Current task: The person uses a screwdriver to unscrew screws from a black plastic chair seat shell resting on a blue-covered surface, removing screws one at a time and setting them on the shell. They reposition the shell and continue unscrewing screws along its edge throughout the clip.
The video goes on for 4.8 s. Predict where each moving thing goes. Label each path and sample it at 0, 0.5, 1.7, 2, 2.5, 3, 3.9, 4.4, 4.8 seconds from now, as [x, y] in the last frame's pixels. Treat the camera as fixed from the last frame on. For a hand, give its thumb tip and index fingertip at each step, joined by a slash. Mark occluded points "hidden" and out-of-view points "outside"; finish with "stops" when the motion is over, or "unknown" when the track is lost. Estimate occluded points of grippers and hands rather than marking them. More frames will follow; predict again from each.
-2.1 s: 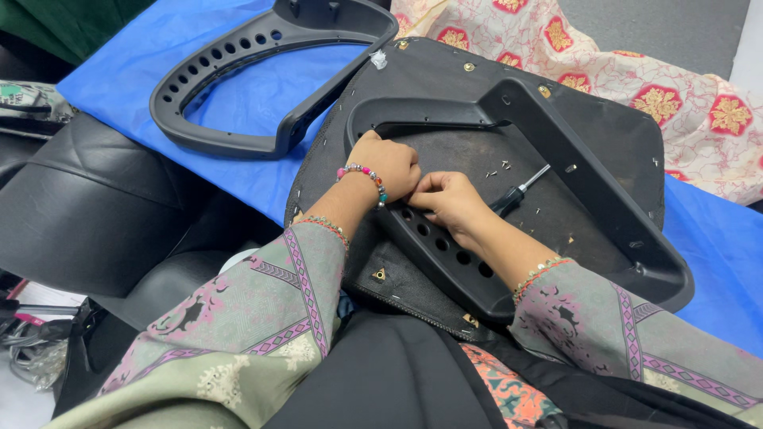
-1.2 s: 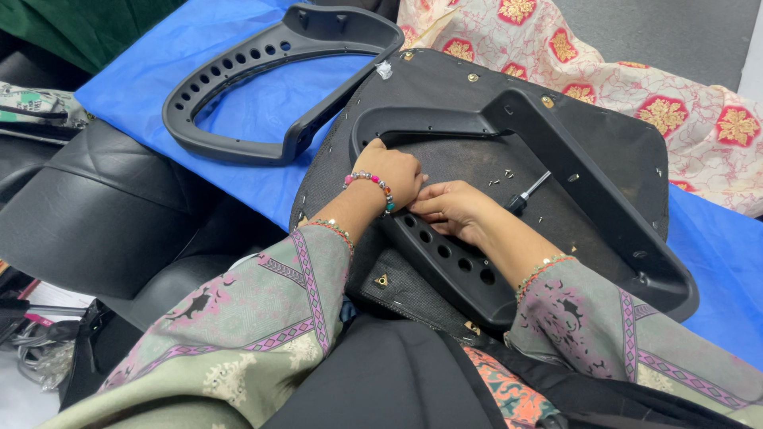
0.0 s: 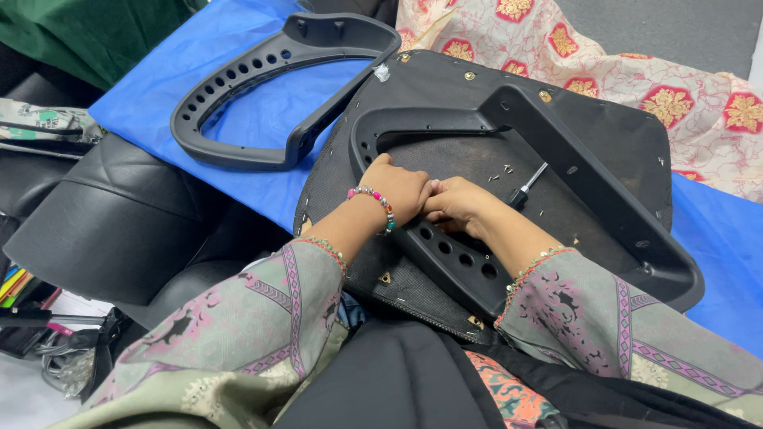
black-handled screwdriver: [519, 198] [519, 198] [519, 198] [519, 198] [519, 198] [519, 198] [519, 198] [527, 207] [530, 165]
left hand: [435, 182]/[417, 195] [433, 177]/[416, 180] [430, 166]/[415, 171] [429, 163]/[417, 165] [428, 165]/[415, 166] [424, 207]/[409, 200] [409, 208]/[407, 204] [416, 210]/[410, 202] [416, 210]/[412, 203]
right hand: [419, 207]/[419, 201] [416, 205]/[423, 202] [417, 199]/[417, 199] [417, 201]/[417, 201] [422, 195]/[416, 194] [564, 238]/[534, 211] [536, 209]/[531, 180] [538, 190]/[532, 186] [541, 174]/[537, 158]

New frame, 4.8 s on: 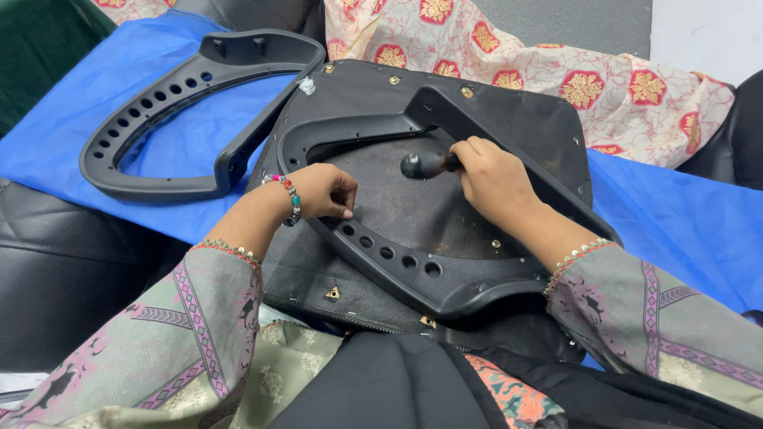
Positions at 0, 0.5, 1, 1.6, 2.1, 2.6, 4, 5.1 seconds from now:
black-handled screwdriver: [436, 164] [422, 125] [399, 140] [398, 138] [389, 140] [364, 146] [382, 142] [362, 140]
right hand: [464, 170]/[457, 154] [386, 163]/[391, 161] [366, 182]/[371, 177] [365, 176]/[371, 168] [360, 180]/[363, 162] [342, 184]/[358, 153] [365, 168]/[354, 169] [353, 172]/[345, 162]

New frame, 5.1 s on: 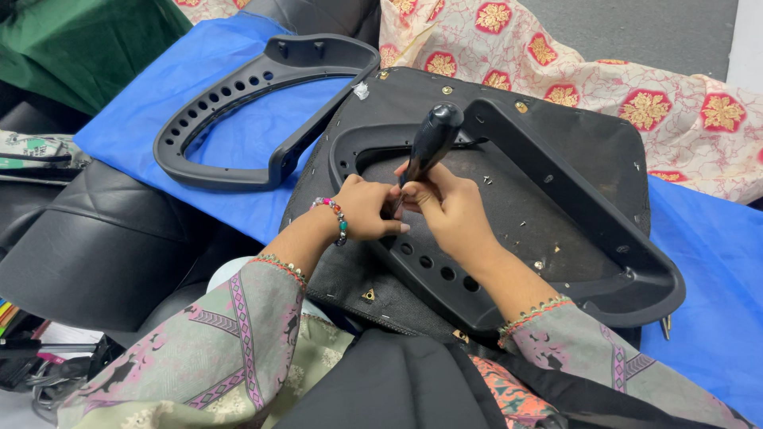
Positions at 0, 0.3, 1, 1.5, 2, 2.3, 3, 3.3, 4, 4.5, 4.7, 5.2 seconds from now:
black-handled screwdriver: [422, 155] [405, 155] [423, 148] [435, 160] [415, 153] [410, 154] [424, 157] [523, 126] [520, 151] [483, 170] [472, 189] [463, 194]
left hand: [400, 235]/[391, 220] [401, 239]/[394, 220] [416, 231]/[398, 198] [415, 233]/[397, 194] [413, 227]/[396, 204] [411, 225]/[393, 210] [415, 220]/[402, 209] [418, 226]/[401, 219] [403, 223]/[395, 218] [397, 214]/[403, 203] [395, 214]/[400, 203] [393, 209]/[396, 193]
right hand: [408, 184]/[400, 173] [385, 185]/[399, 174] [414, 174]/[395, 169] [398, 180]/[407, 177] [382, 173]/[391, 174] [396, 181]/[385, 177] [388, 177]/[408, 166] [481, 142]/[487, 144] [482, 167]/[491, 146] [444, 190]/[457, 171] [432, 204]/[447, 183] [424, 214]/[437, 191]

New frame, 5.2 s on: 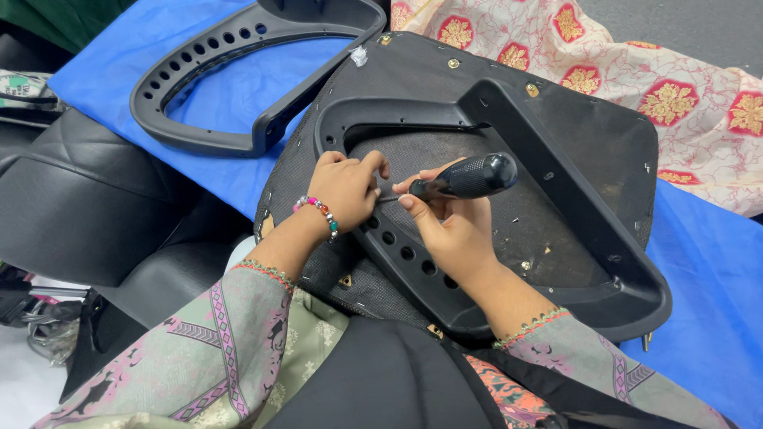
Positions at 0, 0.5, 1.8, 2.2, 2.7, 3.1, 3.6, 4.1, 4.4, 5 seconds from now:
black-handled screwdriver: [449, 184] [453, 191] [497, 153] [509, 148] [500, 149] [499, 151] [484, 173] [421, 179] [475, 148] [465, 130]
black plastic armrest frame with holes: [548, 175] [549, 178] [559, 174] [571, 171] [572, 171] [564, 172] [567, 174] [566, 172] [569, 176] [567, 181]
left hand: [376, 190]/[381, 173] [390, 172]/[383, 178] [397, 167]/[384, 187] [390, 180]/[365, 155] [386, 184]/[352, 174] [381, 179]/[359, 166] [384, 180]/[365, 169] [383, 178]/[367, 172] [383, 176]/[352, 171] [389, 200]/[391, 184]
right hand: [405, 201]/[422, 177] [402, 202]/[424, 185] [464, 151]/[467, 156] [474, 150]/[484, 151] [472, 142]/[476, 150] [467, 152]/[480, 145] [447, 176]/[462, 163] [393, 202]/[395, 188] [424, 170]/[446, 141] [412, 181]/[442, 140]

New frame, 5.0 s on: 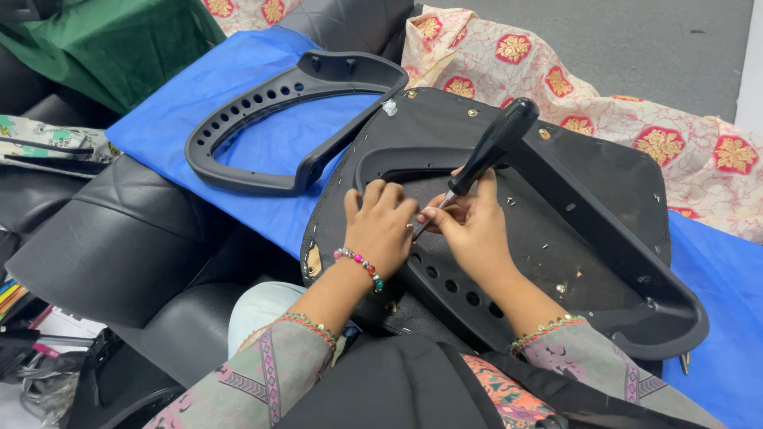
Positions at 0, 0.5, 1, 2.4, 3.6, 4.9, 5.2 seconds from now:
black-handled screwdriver: [478, 163] [453, 171] [457, 172] [455, 167] [443, 168] [451, 168] [451, 166]
left hand: [408, 228]/[410, 214] [411, 231]/[395, 239] [403, 228]/[398, 236] [412, 238]/[406, 225] [417, 246]/[408, 236] [418, 234]/[403, 237] [417, 236]/[402, 242]
right hand: [433, 209]/[458, 172] [418, 217]/[431, 189] [422, 213]/[434, 191] [431, 193]/[432, 183] [416, 199]/[421, 189] [444, 191]/[421, 186] [426, 193]/[425, 191]

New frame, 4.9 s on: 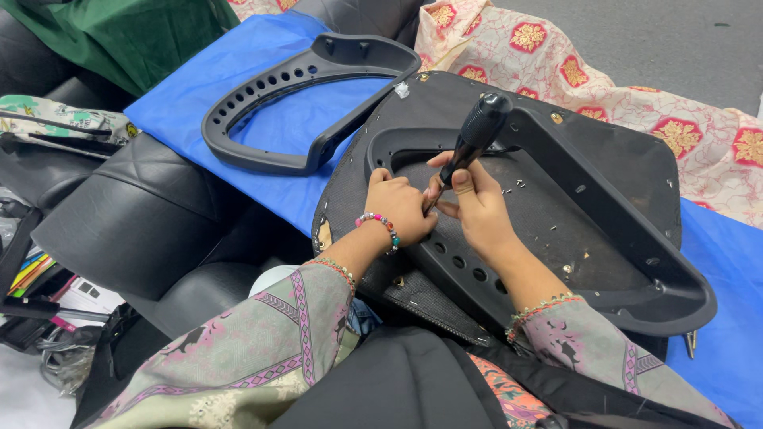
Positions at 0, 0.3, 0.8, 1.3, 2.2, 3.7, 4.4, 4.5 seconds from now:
black-handled screwdriver: [465, 148] [466, 146] [421, 158] [455, 147] [463, 166] [449, 168] [548, 164] [559, 167]
left hand: [430, 217]/[415, 221] [429, 220]/[414, 226] [436, 214]/[441, 203] [431, 218]/[416, 224] [430, 216]/[414, 225] [440, 217]/[438, 214] [434, 220]/[425, 219] [429, 216]/[427, 215]
right hand: [458, 170]/[434, 167] [439, 173]/[438, 172] [402, 188]/[414, 169] [445, 181]/[432, 157] [431, 174]/[448, 187] [421, 190]/[443, 172] [503, 162]/[511, 167] [516, 166]/[520, 172]

